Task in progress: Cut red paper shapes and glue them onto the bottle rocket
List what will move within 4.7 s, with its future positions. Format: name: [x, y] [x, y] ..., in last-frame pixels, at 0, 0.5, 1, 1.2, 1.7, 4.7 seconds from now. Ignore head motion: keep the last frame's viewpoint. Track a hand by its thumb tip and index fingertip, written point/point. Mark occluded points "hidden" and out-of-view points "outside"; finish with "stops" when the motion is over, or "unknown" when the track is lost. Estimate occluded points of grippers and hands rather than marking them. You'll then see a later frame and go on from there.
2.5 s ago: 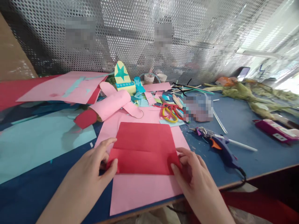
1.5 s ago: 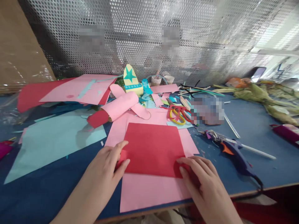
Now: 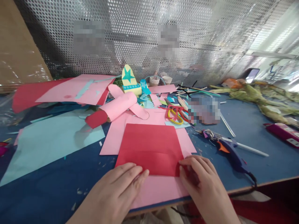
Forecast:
red paper sheet: [150, 151] [149, 150] [149, 150] [150, 150] [150, 149] [144, 109]
left hand: [124, 189]/[152, 179] [141, 194]/[151, 177] [142, 195]/[149, 176] [141, 196]/[148, 176] [141, 196]/[149, 175] [148, 142]/[141, 111]
right hand: [183, 169]/[180, 167] [186, 171]/[176, 166] [160, 184]/[151, 179] [166, 184]/[156, 177] [197, 184]/[187, 179] [181, 99]/[183, 103]

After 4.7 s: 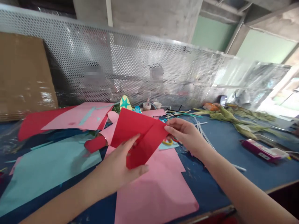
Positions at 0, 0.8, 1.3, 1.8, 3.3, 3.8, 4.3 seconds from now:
red paper sheet: [139, 134] [148, 131] [134, 124] [125, 115] [117, 108] [117, 108] [125, 111]
scissors with red and yellow handles: [168, 141] [168, 141] [163, 134] hidden [147, 146] [147, 150] [148, 147]
left hand: [143, 162]/[137, 136] [150, 126]/[151, 122] [131, 119]/[131, 117] [124, 108]/[124, 105] [110, 102]/[117, 100] [110, 100]/[116, 96] [118, 102]/[125, 100]
right hand: [163, 127]/[167, 129] [159, 120]/[147, 121] [164, 131]/[162, 128] unknown

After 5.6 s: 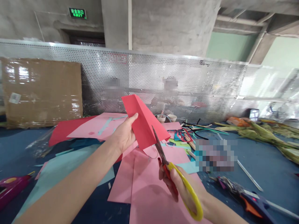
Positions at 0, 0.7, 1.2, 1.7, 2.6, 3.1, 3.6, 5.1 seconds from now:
red paper sheet: [144, 123] [144, 122] [144, 122] [144, 121] [144, 123] [146, 126] [147, 128] [149, 134]
left hand: [138, 114]/[144, 112] [138, 113]/[145, 111] [138, 112]/[145, 111] [137, 111]/[144, 110] [147, 131]/[149, 124] [149, 135]/[150, 126] [148, 135]/[150, 129] [149, 145]/[151, 138]
right hand: [168, 167]/[162, 181] [171, 167]/[162, 181] [170, 169]/[164, 183] [167, 169]/[165, 185] [165, 166]/[160, 180] [169, 164]/[158, 178] [178, 154]/[155, 184] [171, 164]/[156, 179]

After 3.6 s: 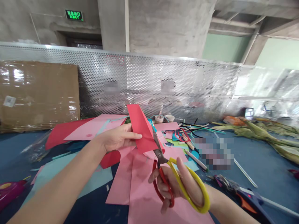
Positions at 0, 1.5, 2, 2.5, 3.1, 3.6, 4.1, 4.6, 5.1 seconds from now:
red paper sheet: [144, 129] [146, 136] [146, 135] [146, 133] [146, 132] [143, 134] [148, 141] stops
left hand: [145, 137]/[147, 130] [147, 146]/[149, 139] [147, 146]/[150, 138] [147, 145]/[151, 137] [147, 145]/[151, 137] [143, 125]/[143, 123] [147, 134]/[148, 131] [146, 134]/[146, 133] [148, 134]/[147, 134]
right hand: [175, 155]/[153, 185] [168, 164]/[154, 180] unknown

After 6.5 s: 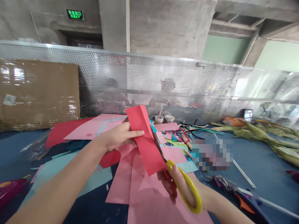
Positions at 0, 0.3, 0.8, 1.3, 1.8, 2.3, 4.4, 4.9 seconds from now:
red paper sheet: [146, 139] [146, 141] [146, 147] [150, 144] [157, 153] [151, 153] stops
left hand: [147, 133]/[147, 132] [146, 134]/[146, 133] [146, 141]/[147, 139] [147, 119]/[148, 124] [147, 122]/[150, 126] [146, 125]/[147, 132] [146, 123]/[146, 130] [145, 123]/[146, 130]
right hand: [170, 164]/[160, 182] [178, 152]/[160, 186] [167, 166]/[166, 192] [165, 178]/[166, 187] unknown

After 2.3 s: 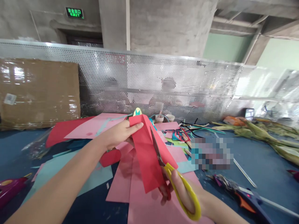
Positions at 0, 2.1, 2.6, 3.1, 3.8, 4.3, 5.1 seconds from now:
red paper sheet: [151, 152] [153, 153] [152, 151] [150, 154] [159, 155] [158, 155] [153, 160]
left hand: [146, 124]/[147, 131] [146, 122]/[146, 129] [145, 122]/[146, 129] [147, 134]/[148, 132] [152, 140]/[154, 137] [152, 140]/[153, 137] [152, 139]/[150, 140]

